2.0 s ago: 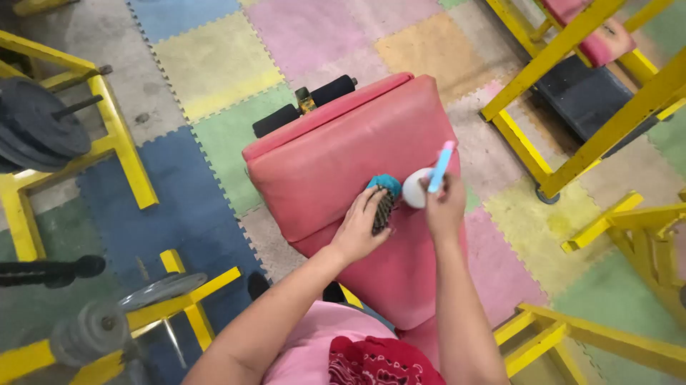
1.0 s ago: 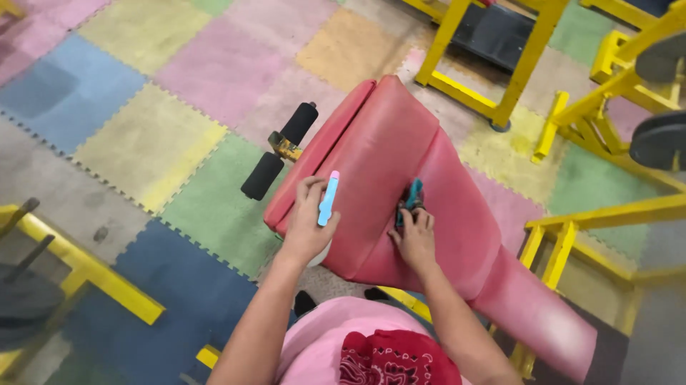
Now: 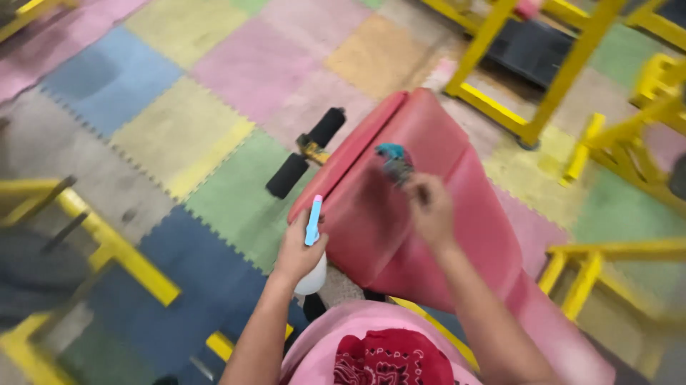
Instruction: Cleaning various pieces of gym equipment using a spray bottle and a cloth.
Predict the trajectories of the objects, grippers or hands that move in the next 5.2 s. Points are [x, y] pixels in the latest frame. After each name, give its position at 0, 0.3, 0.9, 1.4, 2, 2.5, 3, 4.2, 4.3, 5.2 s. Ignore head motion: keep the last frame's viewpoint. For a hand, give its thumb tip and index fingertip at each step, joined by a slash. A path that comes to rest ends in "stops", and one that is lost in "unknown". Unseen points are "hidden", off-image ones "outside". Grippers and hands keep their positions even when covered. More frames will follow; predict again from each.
white spray bottle with blue and pink nozzle: [312, 241] [313, 246] [333, 233] [335, 232] [327, 236] [330, 230] [329, 233] [327, 242] [326, 243] [335, 236]
teal and dark patterned cloth: [397, 167] [339, 201] [415, 118] [368, 125] [297, 195] [401, 94] [351, 206] [355, 227] [392, 207] [436, 111]
left hand: [323, 233]/[319, 215] [321, 245]/[311, 222] [338, 228]/[321, 206] [340, 229]/[323, 201] [333, 231]/[319, 206] [334, 226]/[320, 200] [335, 226]/[324, 204] [336, 234]/[326, 208] [334, 236]/[325, 211] [343, 233]/[329, 205]
right hand: [408, 186]/[412, 184] [326, 246]/[320, 221] [403, 138]/[406, 128] [363, 135]/[360, 129] [296, 210]/[291, 207] [390, 102]/[394, 93] [352, 224]/[346, 211] [352, 257]/[354, 233] [389, 234]/[386, 211] [430, 129]/[435, 108]

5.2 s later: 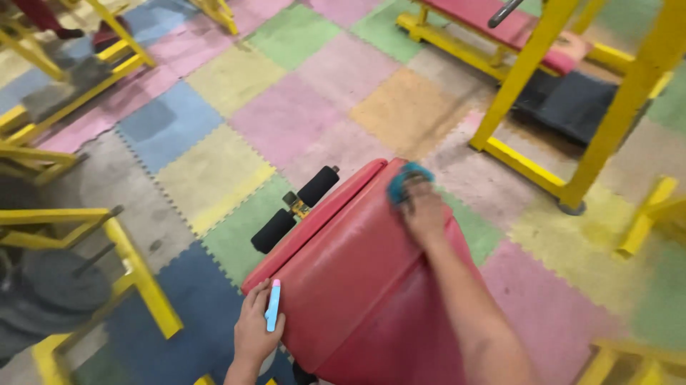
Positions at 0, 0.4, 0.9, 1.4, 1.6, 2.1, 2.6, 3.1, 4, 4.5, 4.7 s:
white spray bottle with blue and pink nozzle: [271, 318] [278, 316] [275, 322] outside outside outside outside outside outside outside outside
teal and dark patterned cloth: [411, 185] [441, 210] [387, 301] [349, 367] [436, 371] outside [401, 353] [482, 306] [515, 370] [425, 318] [430, 357]
left hand: [281, 314]/[271, 283] [286, 312]/[275, 284] [284, 321]/[272, 293] outside/[305, 360] outside outside outside outside/[396, 359] outside/[390, 359] outside/[389, 358] outside/[391, 368]
right hand: [403, 203]/[408, 182] [421, 220]/[441, 204] [399, 325]/[389, 311] outside/[359, 384] outside/[422, 376] outside outside/[397, 351] [460, 311]/[479, 299] [513, 373]/[523, 357] [413, 342]/[411, 314] outside/[416, 356]

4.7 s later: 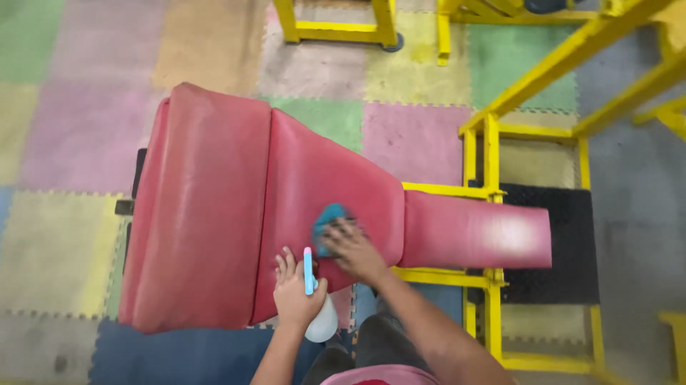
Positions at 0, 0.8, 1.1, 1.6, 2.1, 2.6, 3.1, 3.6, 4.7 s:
white spray bottle with blue and pink nozzle: [314, 296] [313, 298] [365, 313] [416, 285] [436, 257] [441, 256] [446, 250] [448, 246] [415, 289]
teal and dark patterned cloth: [333, 229] [415, 288] [395, 302] [453, 256] [473, 240] [424, 210] [540, 222] [431, 256] [416, 284]
left hand: [322, 280]/[310, 261] [320, 304]/[315, 274] [374, 317]/[379, 288] [426, 283]/[430, 265] [437, 254]/[442, 236] [439, 252]/[441, 237] [446, 249]/[447, 235] [447, 243]/[450, 231] [427, 289]/[441, 275]
right hand: [338, 257]/[321, 237] [420, 287]/[418, 280] [416, 298]/[408, 292] [457, 249]/[449, 242] [472, 251]/[476, 238] [416, 222]/[414, 204] [524, 220]/[532, 215] [421, 265]/[422, 244] [431, 278]/[424, 271]

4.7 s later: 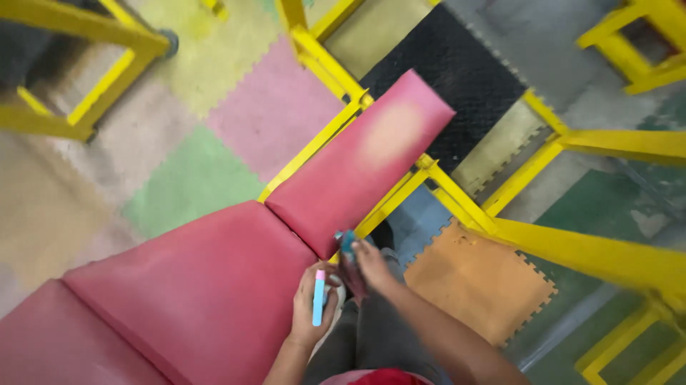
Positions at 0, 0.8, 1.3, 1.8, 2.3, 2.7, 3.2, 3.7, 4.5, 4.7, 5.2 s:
white spray bottle with blue and pink nozzle: [320, 303] [343, 338] [334, 311] [362, 270] [366, 257] [379, 249] [387, 251] [381, 263] [411, 346] [425, 358] [502, 360]
teal and dark patterned cloth: [349, 260] [384, 309] [367, 246] [406, 195] [362, 233] [450, 179] [485, 221] [395, 238] [461, 340] [489, 341] [548, 323]
left hand: [332, 288]/[332, 265] [358, 342]/[362, 322] [339, 308]/[338, 287] [364, 268]/[366, 250] [370, 256]/[371, 238] [384, 248]/[386, 232] [391, 252]/[395, 235] [386, 264]/[386, 246] [416, 358]/[439, 334] [429, 368]/[451, 346] [504, 367]/[528, 347]
right hand: [355, 244]/[348, 240] [398, 302]/[387, 298] [348, 259]/[340, 243] [395, 214]/[387, 209] [352, 248]/[342, 236] [437, 193]/[443, 172] [466, 222]/[480, 204] [405, 245]/[399, 230] [469, 359]/[473, 328] [499, 353]/[502, 335] [561, 329]/[558, 314]

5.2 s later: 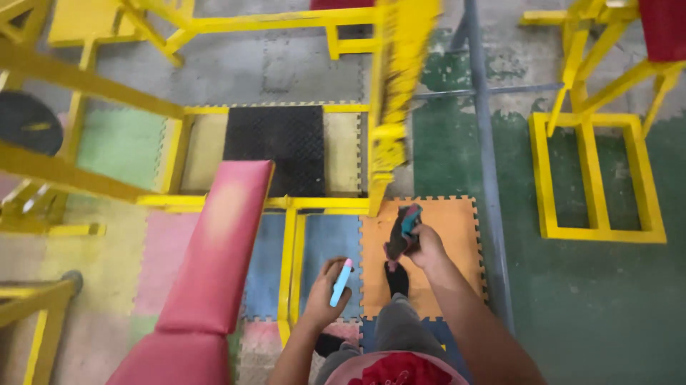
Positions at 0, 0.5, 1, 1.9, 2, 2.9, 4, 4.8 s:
white spray bottle with blue and pink nozzle: [339, 287] [386, 211] [368, 219] [379, 217] [377, 216] [288, 261] [317, 245] [361, 198]
teal and dark patterned cloth: [403, 233] [391, 143] [379, 183] [397, 157] [405, 153] [378, 152] [350, 215] outside
left hand: [346, 290]/[347, 264] [394, 207]/[395, 187] [373, 220]/[369, 210] [389, 206]/[389, 192] [390, 206]/[391, 190] [297, 259]/[293, 236] [328, 246]/[324, 223] [371, 200]/[382, 167]
right hand: [411, 230]/[404, 222] [396, 155]/[399, 133] [382, 186]/[378, 183] [397, 152]/[386, 159] [408, 149]/[394, 152] [362, 167]/[367, 146] [360, 215]/[361, 214] [464, 41]/outside

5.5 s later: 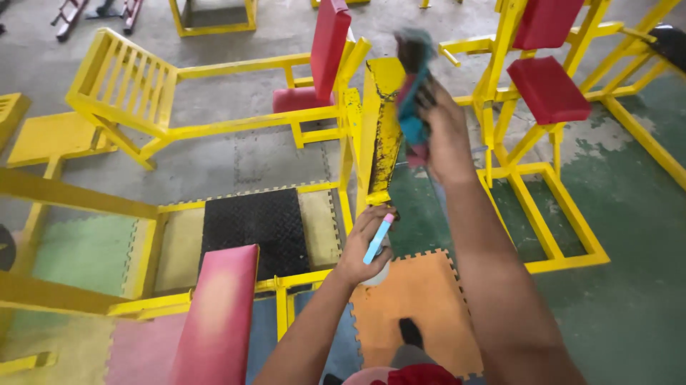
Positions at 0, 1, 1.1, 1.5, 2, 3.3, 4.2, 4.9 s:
white spray bottle with blue and pink nozzle: [376, 248] [396, 250] [397, 251] [393, 246] [384, 258] [385, 255] [468, 211] [450, 177]
teal and dark patterned cloth: [414, 94] [373, 160] [379, 157] [407, 73] [361, 111] [393, 146] [443, 185] [438, 125]
left hand: [385, 249]/[392, 223] [401, 251]/[398, 229] [402, 250]/[399, 226] [405, 250]/[401, 228] [391, 256]/[391, 229] [392, 259]/[394, 233] [474, 212]/[457, 205] [454, 175]/[438, 155]
right hand: [427, 110]/[413, 93] [374, 138]/[356, 143] [385, 138]/[365, 142] [424, 86]/[408, 67] [353, 146]/[354, 121] [399, 151]/[393, 136] [467, 164]/[442, 174] [451, 107]/[425, 116]

